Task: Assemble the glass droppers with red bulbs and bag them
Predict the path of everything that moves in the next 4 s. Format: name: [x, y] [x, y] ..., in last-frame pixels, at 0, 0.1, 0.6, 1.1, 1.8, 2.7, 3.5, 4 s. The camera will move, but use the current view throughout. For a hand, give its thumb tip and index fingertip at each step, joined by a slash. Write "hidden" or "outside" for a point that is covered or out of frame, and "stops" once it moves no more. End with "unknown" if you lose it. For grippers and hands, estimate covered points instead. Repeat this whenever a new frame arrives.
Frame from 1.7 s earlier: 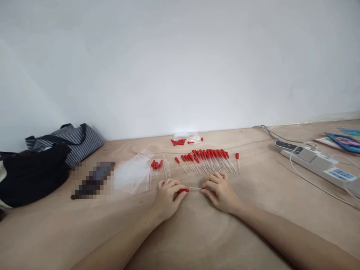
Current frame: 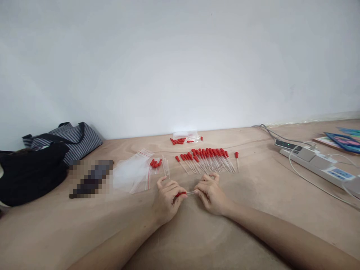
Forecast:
red rubber bulb: [180, 194] [180, 194] [181, 192] [181, 160] [178, 160] stops
glass dropper tube: [191, 193] [190, 193] [190, 191] [187, 168] hidden [184, 169] stops
red rubber bulb: [156, 164] [156, 164] [156, 164] [156, 164] [154, 163] [178, 184] [185, 191] [184, 189]
glass dropper tube: [168, 167] [168, 167] [168, 167] [168, 167] [168, 167] [192, 183] [197, 188] [195, 189]
left hand: [186, 193]/[185, 197] [186, 193]/[186, 197] [185, 192]/[185, 194] [172, 183]/[171, 170] [159, 170]/[160, 167] [174, 187]/[177, 184] [184, 191]/[188, 191] [183, 191]/[188, 190]
right hand: [196, 190]/[197, 197] [196, 191]/[198, 199] [195, 189]/[195, 196] [192, 170]/[191, 171] [174, 167]/[177, 169] [199, 184]/[202, 187] [205, 187]/[204, 190] [202, 189]/[200, 192]

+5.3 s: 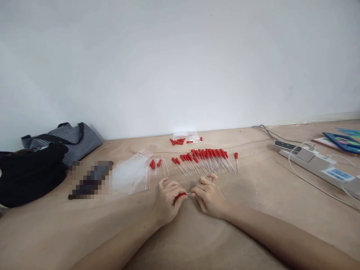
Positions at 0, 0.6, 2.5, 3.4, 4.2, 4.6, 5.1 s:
red rubber bulb: [180, 196] [177, 190] [183, 159] hidden hidden hidden hidden
red rubber bulb: [159, 164] [159, 164] [169, 174] [181, 191] [180, 189] [179, 194] [180, 196]
glass dropper tube: [166, 167] [166, 167] [173, 170] [194, 185] [190, 191] [190, 193] [191, 194]
left hand: [186, 194]/[186, 199] [182, 188]/[183, 189] [167, 175]/[167, 174] [183, 192]/[184, 193] [181, 190]/[184, 191] [183, 193]/[185, 196] [184, 196]/[185, 199]
right hand: [195, 192]/[194, 198] [195, 189]/[192, 189] [179, 174]/[178, 176] [203, 184]/[204, 186] [197, 194]/[192, 195] [197, 194]/[191, 195] [196, 193]/[196, 198]

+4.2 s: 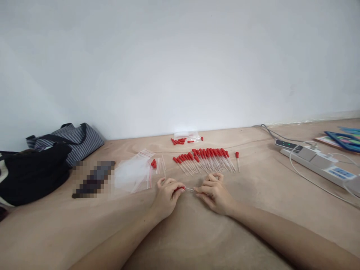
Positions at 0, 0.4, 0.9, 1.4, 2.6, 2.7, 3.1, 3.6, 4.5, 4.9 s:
red rubber bulb: [182, 188] [180, 193] [181, 195] [181, 194] [186, 158] [187, 158] hidden hidden hidden hidden
glass dropper tube: [191, 190] [191, 191] [192, 193] [191, 194] [191, 166] [191, 166] hidden hidden hidden hidden
red rubber bulb: [154, 165] [154, 165] [154, 165] [154, 165] [154, 165] [154, 165] [150, 166] [154, 165] [185, 189] [185, 187]
glass dropper tube: [164, 167] [164, 167] [164, 167] [164, 167] [164, 167] [164, 167] [163, 168] [167, 175] [197, 185] [196, 187]
left hand: [182, 189]/[185, 190] [184, 192]/[186, 195] [186, 195]/[186, 198] [186, 194]/[187, 197] [156, 173]/[155, 172] [154, 171]/[153, 170] [155, 165]/[150, 168] [153, 166]/[152, 167] [186, 188]/[189, 189] [186, 188]/[188, 191]
right hand: [198, 193]/[194, 194] [198, 192]/[193, 193] [197, 191]/[197, 197] [195, 191]/[196, 199] [190, 164]/[190, 169] [190, 164]/[191, 169] [167, 168]/[172, 170] [174, 178]/[176, 179] [205, 184]/[205, 188] [204, 188]/[205, 191]

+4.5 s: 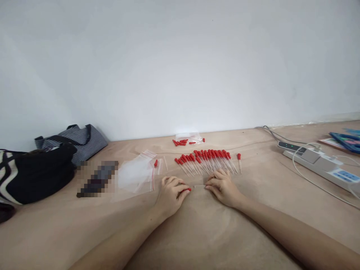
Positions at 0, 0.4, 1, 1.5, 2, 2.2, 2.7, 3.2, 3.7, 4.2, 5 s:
red rubber bulb: [187, 190] [187, 188] [187, 191] [184, 192] [184, 194] [184, 194] [182, 190] [197, 161] [192, 159] hidden hidden
glass dropper tube: [199, 186] [198, 188] [196, 191] [195, 192] [194, 192] [193, 193] [193, 189] [201, 169] [196, 166] hidden hidden
red rubber bulb: [156, 164] [156, 164] [156, 164] [156, 164] [156, 164] [156, 164] [156, 164] [156, 164] [156, 164] [156, 162] [189, 193]
glass dropper tube: [166, 162] [166, 162] [166, 162] [166, 162] [166, 162] [166, 162] [166, 162] [166, 162] [166, 162] [165, 162] [206, 191]
left hand: [188, 189]/[190, 189] [188, 189]/[190, 191] [188, 191]/[189, 195] [189, 193]/[189, 196] [189, 194]/[189, 197] [189, 194]/[189, 198] [186, 190]/[187, 193] [176, 182]/[178, 180] [174, 180]/[175, 180] [158, 162]/[154, 164] [186, 194]/[186, 194]
right hand: [207, 185]/[207, 188] [206, 189]/[206, 192] [202, 193]/[203, 198] [203, 194]/[200, 197] [199, 191]/[201, 200] [198, 191]/[200, 201] [200, 190]/[197, 191] [198, 166]/[199, 172] [195, 162]/[196, 165] [166, 165]/[171, 164] [215, 189]/[219, 192]

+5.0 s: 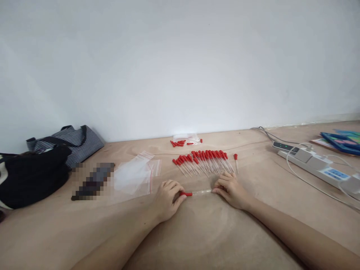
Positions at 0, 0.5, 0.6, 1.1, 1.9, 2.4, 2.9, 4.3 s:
red rubber bulb: [187, 194] [187, 194] [185, 192] [184, 187] [183, 189] [182, 193] stops
glass dropper tube: [204, 192] [197, 189] [198, 190] [195, 186] [193, 190] stops
left hand: [184, 195]/[184, 195] [189, 195]/[192, 193] [187, 193]/[190, 193] [185, 188]/[187, 189] [185, 191]/[187, 194] [186, 194]/[187, 196] [187, 195]/[187, 197] [189, 195]/[190, 195]
right hand: [213, 190]/[217, 192] [204, 191]/[200, 188] [205, 190]/[202, 190] [204, 187]/[203, 191] [199, 193]/[197, 196] [202, 191]/[200, 195] [204, 191]/[200, 194] [196, 188]/[198, 201]

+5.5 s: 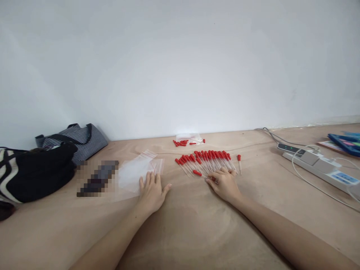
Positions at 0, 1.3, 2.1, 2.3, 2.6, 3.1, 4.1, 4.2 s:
red rubber bulb: [197, 173] [198, 174] [215, 171] [207, 181] [204, 185] [198, 192] [195, 195] [194, 195]
glass dropper tube: [207, 178] [207, 178] [203, 181] [197, 187] [193, 192] [188, 198] [184, 200] [183, 201]
small clear zip bag: [141, 182] [178, 192] [179, 192] [179, 192] [179, 192] [184, 191] stops
left hand: [168, 184]/[159, 175] [190, 206]/[188, 183] unknown
right hand: [208, 179]/[208, 180] [201, 177]/[203, 177] [212, 171]/[213, 168] [206, 178]/[206, 177] [206, 185]/[205, 182] [203, 189]/[203, 187] [200, 194]/[202, 188] [199, 196]/[201, 189]

